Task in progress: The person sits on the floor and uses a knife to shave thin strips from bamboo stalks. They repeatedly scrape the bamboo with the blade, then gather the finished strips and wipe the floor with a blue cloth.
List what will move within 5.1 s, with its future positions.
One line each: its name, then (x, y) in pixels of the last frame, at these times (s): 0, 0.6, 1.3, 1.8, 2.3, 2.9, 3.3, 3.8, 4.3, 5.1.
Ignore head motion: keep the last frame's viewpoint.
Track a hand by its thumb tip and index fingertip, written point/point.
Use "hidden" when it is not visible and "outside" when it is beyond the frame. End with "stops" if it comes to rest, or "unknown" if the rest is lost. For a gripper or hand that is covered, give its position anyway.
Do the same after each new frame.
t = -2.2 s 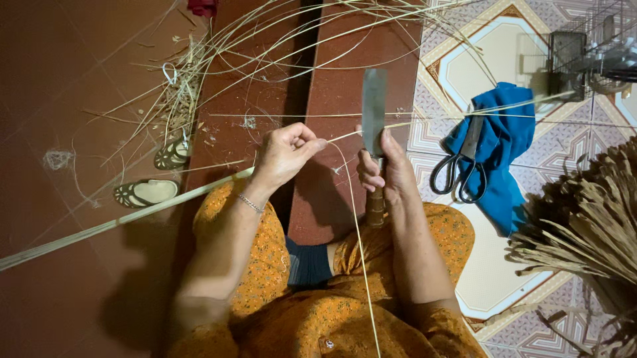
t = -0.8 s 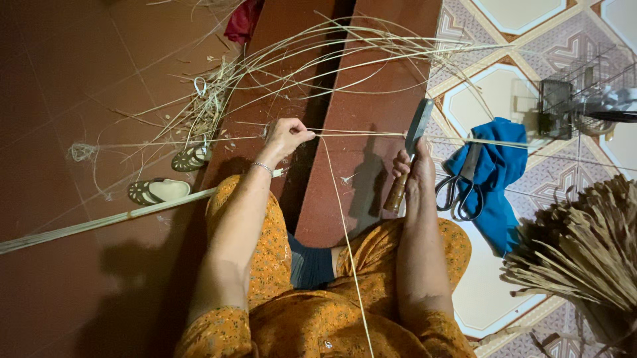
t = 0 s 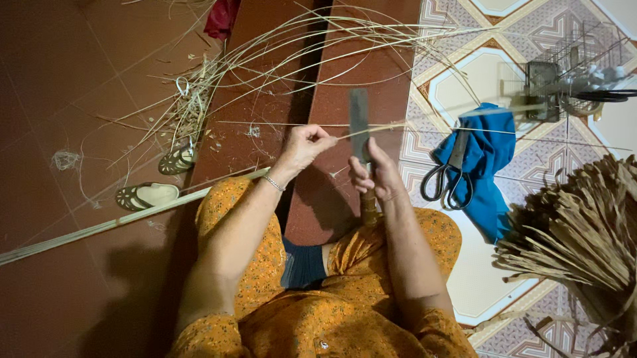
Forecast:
knife with wooden handle: (363, 154) (355, 160) (340, 252) (335, 235) (391, 173) (413, 151) (366, 167) (354, 165) (367, 159) (351, 157)
split bamboo strip: (363, 131) (362, 145) (386, 278) (406, 246) (350, 177) (344, 154) (348, 161) (356, 165) (346, 153) (347, 149)
left hand: (334, 141)/(331, 142) (341, 147)/(337, 149) (327, 224)/(327, 212) (316, 195)/(314, 192) (330, 180)/(317, 183) (330, 156)/(301, 161) (340, 158)/(314, 162) (345, 165)/(324, 167) (315, 153)/(300, 156) (331, 148)/(317, 150)
right hand: (374, 137)/(356, 146) (366, 148)/(346, 145) (346, 257)/(325, 243) (349, 237)/(335, 222) (411, 175)/(372, 178) (431, 149)/(392, 134) (382, 162)/(345, 160) (372, 162)/(343, 158) (387, 158)/(360, 160) (364, 149)/(341, 158)

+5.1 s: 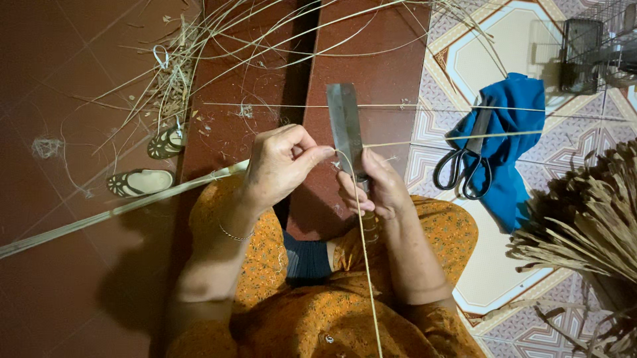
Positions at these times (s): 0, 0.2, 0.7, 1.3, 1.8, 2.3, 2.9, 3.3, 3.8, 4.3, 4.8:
knife with wooden handle: (353, 159) (353, 159) (350, 163) (369, 146) (371, 144) (349, 156) (358, 144) (359, 141) (374, 143) (358, 155) (339, 161)
split bamboo strip: (348, 150) (348, 151) (348, 154) (340, 139) (340, 133) (350, 136) (336, 128) (335, 124) (342, 121) (348, 124) (356, 124)
left hand: (330, 149)/(313, 151) (330, 151)/(314, 153) (331, 154)/(320, 157) (312, 144)/(299, 152) (323, 134)/(306, 141) (332, 140)/(317, 147) (306, 136)/(299, 143) (315, 128)/(304, 133) (309, 128)/(300, 129) (314, 127)/(307, 132) (323, 134)/(314, 141)
right hand: (368, 150)/(341, 159) (369, 152)/(343, 157) (365, 153)/(340, 154) (378, 130)/(356, 133) (385, 126)/(351, 123) (358, 139)/(340, 141) (368, 126)/(351, 127) (366, 117)/(354, 121) (383, 117)/(370, 125) (369, 132)/(341, 131) (346, 139)/(334, 149)

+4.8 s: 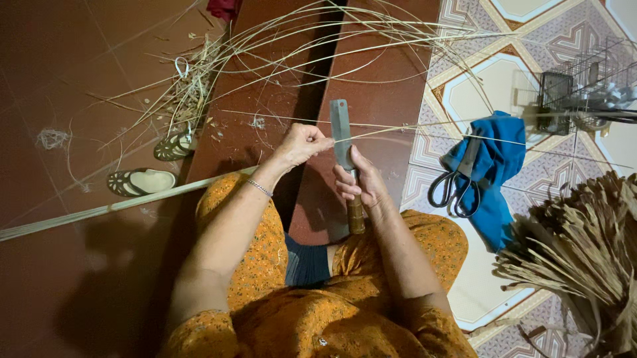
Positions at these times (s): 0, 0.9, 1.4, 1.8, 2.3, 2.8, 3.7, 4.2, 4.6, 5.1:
knife with wooden handle: (347, 165) (344, 167) (341, 179) (341, 195) (317, 198) (347, 161) (369, 161) (389, 154) (393, 156) (352, 164)
split bamboo strip: (363, 135) (362, 137) (375, 131) (387, 133) (385, 109) (346, 79) (331, 139) (309, 144) (271, 148) (305, 153)
left hand: (331, 143)/(322, 149) (332, 145)/(326, 148) (355, 147)/(356, 132) (364, 141)/(364, 142) (370, 120)/(373, 119) (311, 83)/(319, 77) (256, 157)/(257, 154) (182, 170)/(183, 165) (126, 172)/(125, 168) (322, 157)/(320, 141)
right hand: (356, 145)/(343, 154) (351, 149)/(336, 149) (341, 154)/(334, 164) (329, 163)/(331, 185) (310, 188)/(299, 182) (344, 160)/(340, 160) (368, 149)/(359, 133) (391, 141)/(385, 132) (396, 141)/(390, 136) (355, 150)/(347, 138)

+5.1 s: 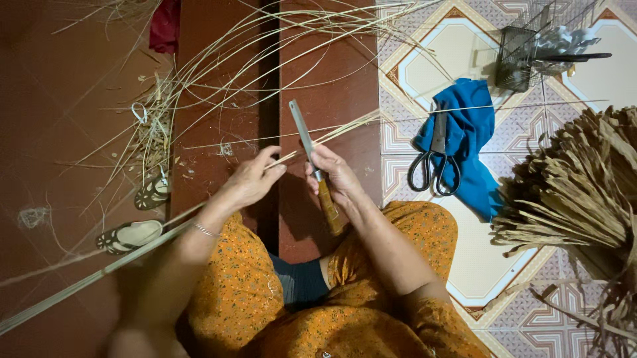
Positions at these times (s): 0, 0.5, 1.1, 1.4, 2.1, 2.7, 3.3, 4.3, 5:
knife with wooden handle: (315, 167) (341, 151) (413, 134) (438, 140) (433, 148) (402, 154) (382, 138) (355, 138) (322, 159)
split bamboo strip: (269, 166) (237, 159) (191, 133) (237, 75) (263, 69) stops
thin bamboo strip: (376, 120) (376, 120) (376, 120) (376, 120) (376, 120) (357, 106) (307, 131) (241, 152) (230, 164)
left hand: (283, 167)/(279, 151) (235, 161)/(242, 162) (178, 141)/(184, 140) (232, 72)/(237, 77) (343, 120)/(340, 113) (311, 117)/(312, 117) (201, 157)/(199, 159) (236, 159)/(238, 156) (270, 151)/(271, 152)
right hand: (314, 153)/(304, 143) (338, 133)/(330, 120) (421, 116)/(419, 105) (456, 123)/(451, 119) (471, 110)/(468, 102) (418, 111)/(396, 106) (382, 122)/(383, 121) (353, 123)/(347, 113) (317, 148)/(312, 135)

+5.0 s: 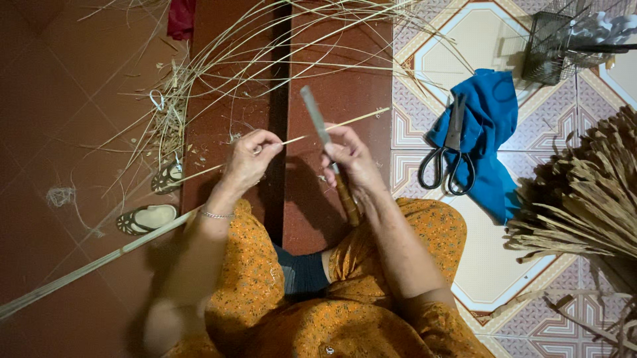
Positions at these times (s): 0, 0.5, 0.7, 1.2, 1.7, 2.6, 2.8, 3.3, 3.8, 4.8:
knife with wooden handle: (330, 156) (382, 135) (383, 155) (354, 144) (323, 159) (357, 144) (401, 154) (505, 124) (482, 122) outside
thin bamboo strip: (239, 159) (234, 150) (234, 151) (237, 154) (213, 192) (238, 185) (244, 168) (268, 136) (264, 138) (276, 141)
left hand: (279, 146)/(280, 147) (261, 142)/(263, 144) (260, 138)/(262, 141) (273, 144)/(273, 145) (305, 143)/(302, 145) (313, 155)/(316, 151) (290, 153)/(293, 151) (277, 133)/(276, 130) (278, 135)/(278, 133) (281, 138)/(282, 135)
right hand: (325, 145)/(321, 131) (383, 117)/(384, 110) (390, 118)/(387, 102) (349, 133)/(348, 119) (318, 152)/(313, 137) (332, 148)/(344, 117) (397, 124)/(414, 102) (477, 131)/(536, 120) (465, 140)/(527, 116) (617, 194)/outside

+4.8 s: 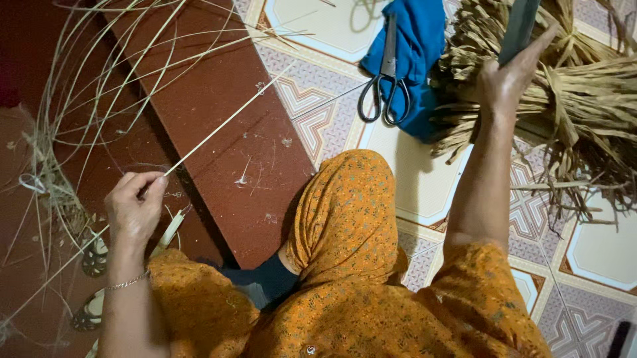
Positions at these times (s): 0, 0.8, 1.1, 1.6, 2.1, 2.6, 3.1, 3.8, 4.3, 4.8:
knife with wooden handle: (516, 40) (501, 97) stops
black-handled scissors: (386, 75) (384, 67) (395, 70) (493, 131) (485, 173) stops
blue cloth: (410, 60) (410, 60) (410, 60) (410, 60) (410, 60) (303, 103) (163, 253) (184, 155) (214, 159) (189, 207)
thin bamboo strip: (149, 189) (152, 182) (153, 183) (159, 176) (148, 178) (91, 213) (48, 244) (42, 259) (12, 282) (96, 240)
left hand: (162, 178)/(161, 174) (159, 180)/(159, 176) (160, 179)/(158, 174) (164, 174)/(162, 171) (151, 175)/(149, 174) (93, 211)/(93, 208) (48, 244)/(52, 241) (45, 264)/(47, 261) (14, 285)/(18, 279) (90, 254)/(94, 251)
right hand: (498, 68)/(558, 25) (389, 94)/(395, 68) (409, 96)/(411, 81) (494, 159)/(496, 151) (411, 87)/(420, 53) (327, 122)/(319, 99) (195, 229)/(179, 217) (201, 151)/(187, 145) (252, 148)/(241, 129) (219, 194)/(207, 176)

